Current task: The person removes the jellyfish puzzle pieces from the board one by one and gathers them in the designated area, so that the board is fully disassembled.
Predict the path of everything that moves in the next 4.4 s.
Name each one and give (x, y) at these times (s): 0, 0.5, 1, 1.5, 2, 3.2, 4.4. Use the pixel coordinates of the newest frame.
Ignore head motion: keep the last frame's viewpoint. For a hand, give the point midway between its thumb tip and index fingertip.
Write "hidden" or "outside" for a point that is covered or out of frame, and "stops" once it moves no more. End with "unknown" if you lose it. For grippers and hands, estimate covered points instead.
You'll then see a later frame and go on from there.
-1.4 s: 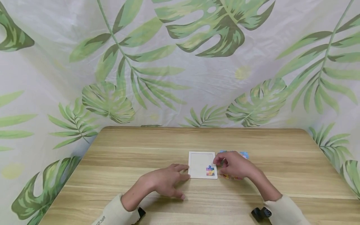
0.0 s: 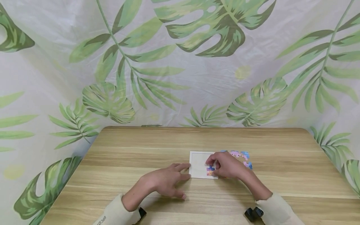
orange and purple corner puzzle piece: (211, 171) (211, 172) (212, 173) (211, 172) (222, 173) (253, 177) hidden
right hand: (203, 169) (204, 171) (203, 171) (205, 168) (214, 168) (243, 172) unknown

